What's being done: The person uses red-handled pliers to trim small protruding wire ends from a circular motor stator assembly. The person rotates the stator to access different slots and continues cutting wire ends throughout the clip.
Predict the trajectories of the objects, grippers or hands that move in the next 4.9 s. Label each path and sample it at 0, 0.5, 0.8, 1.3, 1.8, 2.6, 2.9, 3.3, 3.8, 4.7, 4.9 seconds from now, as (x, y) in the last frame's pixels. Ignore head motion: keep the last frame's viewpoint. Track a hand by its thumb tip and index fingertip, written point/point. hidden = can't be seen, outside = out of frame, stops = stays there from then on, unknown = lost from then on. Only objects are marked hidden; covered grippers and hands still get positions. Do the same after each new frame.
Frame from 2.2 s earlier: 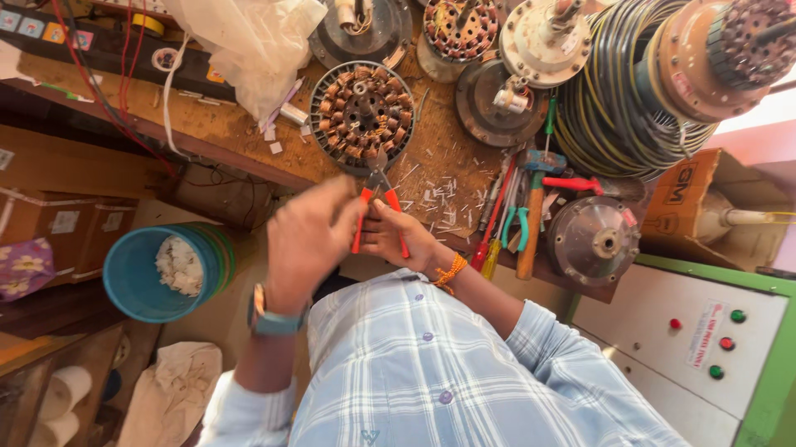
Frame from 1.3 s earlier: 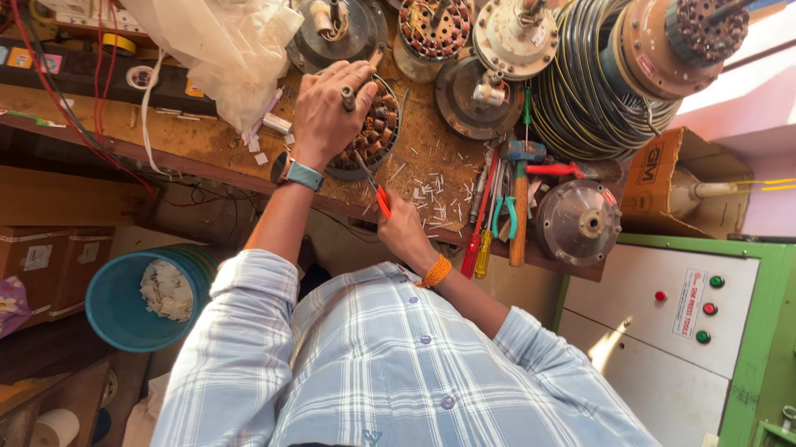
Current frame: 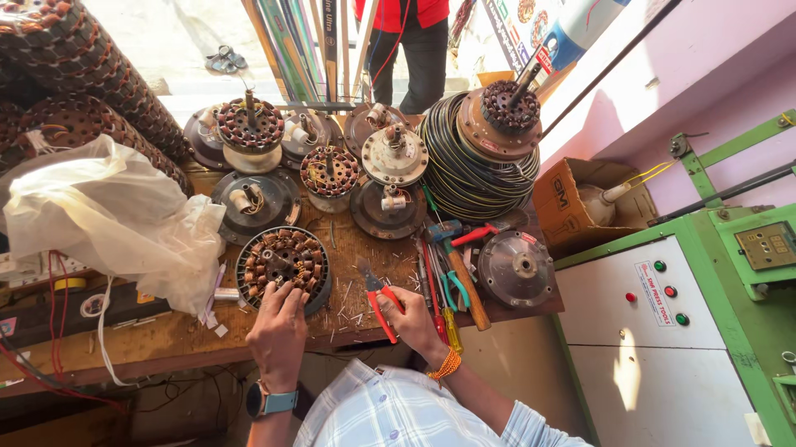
red-handled cutting pliers: (374, 288) (528, 282) (347, 286) (344, 301) (338, 306) (335, 304) stops
left hand: (301, 295)/(298, 288) (344, 311)/(336, 294) (343, 305)/(369, 310) (326, 327)/(328, 329) (304, 269)/(273, 238) (303, 238)/(287, 223) (298, 240)/(293, 220) (304, 240)/(301, 223) (301, 240)/(300, 222) (340, 354)/(340, 357) (351, 359)/(349, 361)
right hand: (379, 299)/(377, 303) (534, 272)/(515, 296) (364, 287)/(348, 282) (368, 302)/(360, 296) (360, 307)/(349, 309) (355, 302)/(350, 292) (356, 303)/(352, 297) (358, 300)/(356, 305) (355, 297)/(352, 290) (362, 295)/(350, 292) (354, 302)/(343, 303)

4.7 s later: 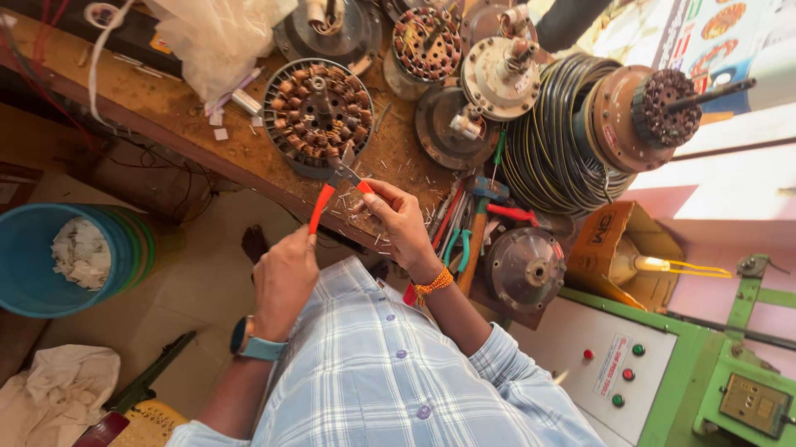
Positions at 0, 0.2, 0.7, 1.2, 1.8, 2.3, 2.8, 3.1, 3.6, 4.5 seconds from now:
red-handled cutting pliers: (340, 179) (337, 182) (317, 190) (313, 190) (309, 190) (312, 194) (349, 206) (422, 200) (420, 211) (399, 192)
left hand: (312, 237)/(310, 238) (319, 247)/(315, 247) (239, 170)/(249, 177) (343, 105)/(335, 60) (340, 104)/(338, 74) (338, 106)/(338, 73) (325, 106)/(317, 58) (308, 177)/(307, 147) (323, 173)/(317, 151) (304, 176)/(296, 157)
right hand: (367, 196)/(358, 185) (357, 198)/(345, 191) (320, 194)/(283, 209) (306, 198)/(277, 210) (297, 218)/(288, 215) (293, 224)/(292, 219) (335, 217)/(340, 207) (397, 211)/(394, 207) (399, 220)/(395, 214) (385, 201)/(359, 207)

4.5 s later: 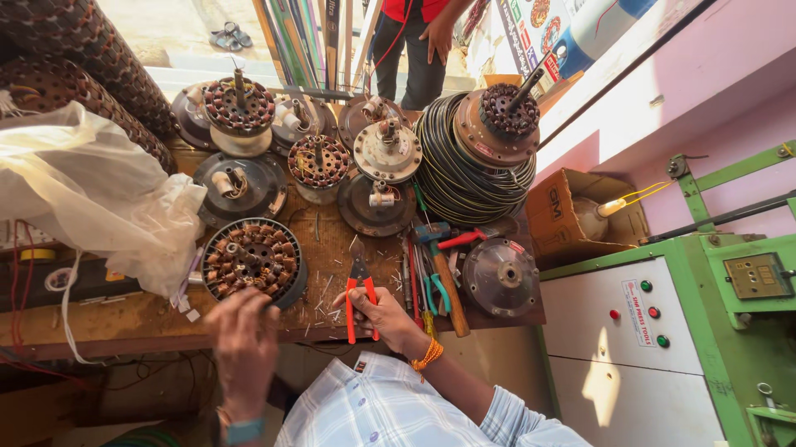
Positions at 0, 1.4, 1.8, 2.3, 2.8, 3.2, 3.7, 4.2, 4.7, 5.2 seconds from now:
red-handled cutting pliers: (359, 276) (304, 315) (296, 317) (294, 323) (294, 316) (294, 308) (300, 306) (296, 314) (311, 325) (416, 279)
left hand: (276, 307)/(262, 297) (245, 268)/(216, 243) (283, 247)/(272, 224) (281, 247)/(273, 225) (275, 246)/(277, 228) (267, 237)/(239, 209) (306, 366)/(306, 377) (264, 284)/(218, 255) (272, 235)/(269, 228) (255, 245)/(254, 237)
right hand: (351, 289)/(335, 306) (326, 317)/(320, 334) (323, 312)/(301, 327) (313, 320)/(312, 312) (311, 325)/(308, 307) (313, 313)/(307, 303) (313, 321)/(302, 307) (300, 326)/(282, 351) (300, 339)/(306, 340) (406, 296)/(422, 274)

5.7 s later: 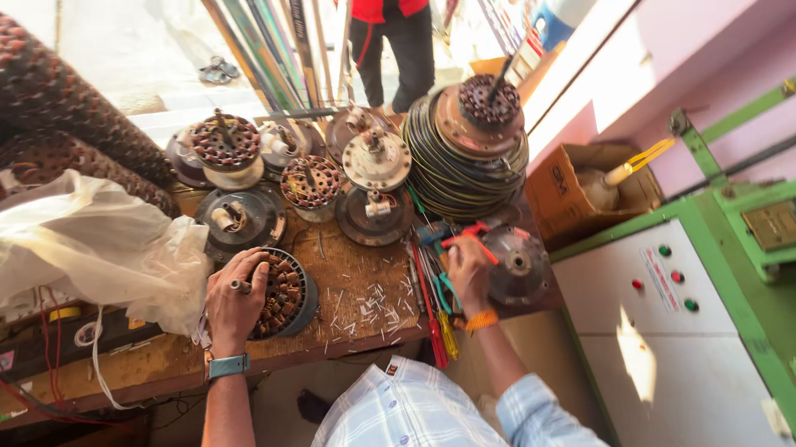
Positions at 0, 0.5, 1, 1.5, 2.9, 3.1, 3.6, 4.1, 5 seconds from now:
red-handled cutting pliers: (468, 236) (466, 241) (466, 241) (466, 241) (466, 241) (466, 241) (466, 241) (458, 245) (443, 252)
copper-wound motor stator: (266, 293) (263, 292) (261, 294) (249, 279) (255, 286) (257, 288) (251, 296) (254, 299) (265, 300)
left hand: (265, 265)/(262, 254) (264, 264)/(262, 253) (263, 265)/(261, 253) (195, 274)/(215, 240) (166, 441)/(153, 417) (213, 344)/(219, 333) (222, 322)/(208, 309) (219, 318)/(202, 304) (323, 361)/(326, 359)
right hand: (452, 251)/(453, 245) (375, 324)/(370, 317) (391, 316)/(387, 312) (355, 270)/(349, 281) (268, 326)/(214, 289) (311, 275)/(299, 247) (491, 294)/(489, 288) unknown

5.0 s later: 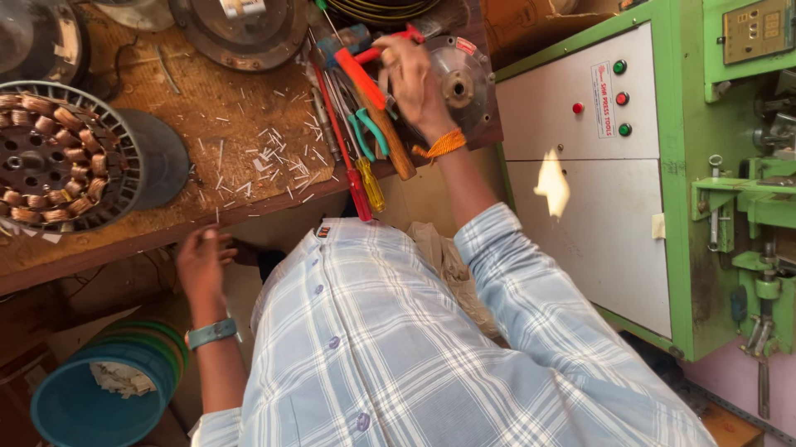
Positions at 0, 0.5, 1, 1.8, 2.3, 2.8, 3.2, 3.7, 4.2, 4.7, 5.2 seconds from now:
red-handled cutting pliers: (352, 68) (344, 94) stops
red-handled paintbrush: (410, 35) (425, 27) (289, 114) (321, 235) (301, 198) (255, 145) (237, 97) (292, 157) (313, 200) (314, 246) (342, 243)
left hand: (214, 221)/(219, 218) (347, 143)/(327, 120) (320, 220)/(313, 208) (255, 321)/(256, 312) (259, 308)/(257, 300) (324, 334)/(323, 328) (324, 352)/(320, 344) (341, 345)/(340, 338) (349, 350)/(347, 342) (346, 359)/(343, 352) (333, 395)/(335, 385)
right hand: (379, 43)/(374, 32) (403, 31)/(389, 7) (301, 152)/(290, 118) (326, 231)/(318, 216) (307, 194)/(298, 191) (242, 154)/(229, 147) (198, 102)/(187, 97) (273, 173)/(256, 167) (304, 200)/(290, 208) (296, 236)/(287, 243) (332, 244)/(322, 247)

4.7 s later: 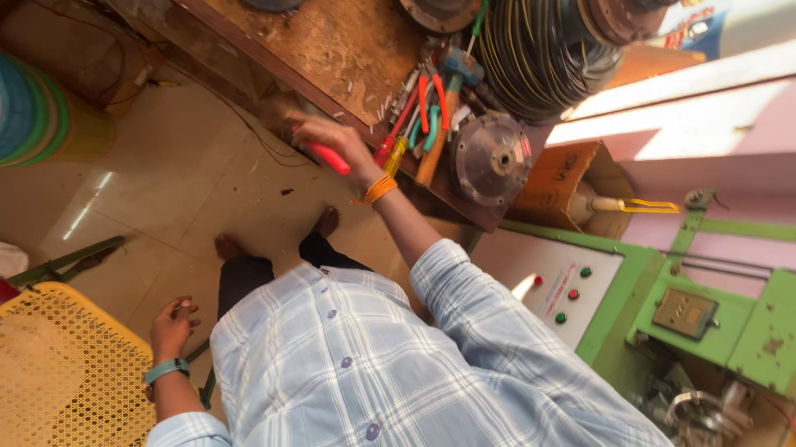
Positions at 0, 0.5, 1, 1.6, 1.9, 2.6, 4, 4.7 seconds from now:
red-handled paintbrush: (305, 139) (333, 152) (319, 124) (195, 57) (149, 10) (346, 226) (364, 273) (477, 209)
slim metal rod tool: (403, 97) (403, 97) (403, 97) (403, 97) (403, 97) (403, 97) (401, 60) (387, 90)
left hand: (194, 283)/(197, 278) (144, 299)/(154, 296) (127, 345)/(138, 336) (17, 308)/(64, 305) outside (42, 74)/(69, 91) (417, 124)/(419, 114) (264, 77)/(270, 72)
right hand: (303, 115)/(290, 114) (323, 147)/(317, 136) (326, 84)/(317, 61) (172, 39)/(169, 21) outside (359, 196)/(354, 198) (380, 246)/(373, 251) (495, 216)/(491, 207)

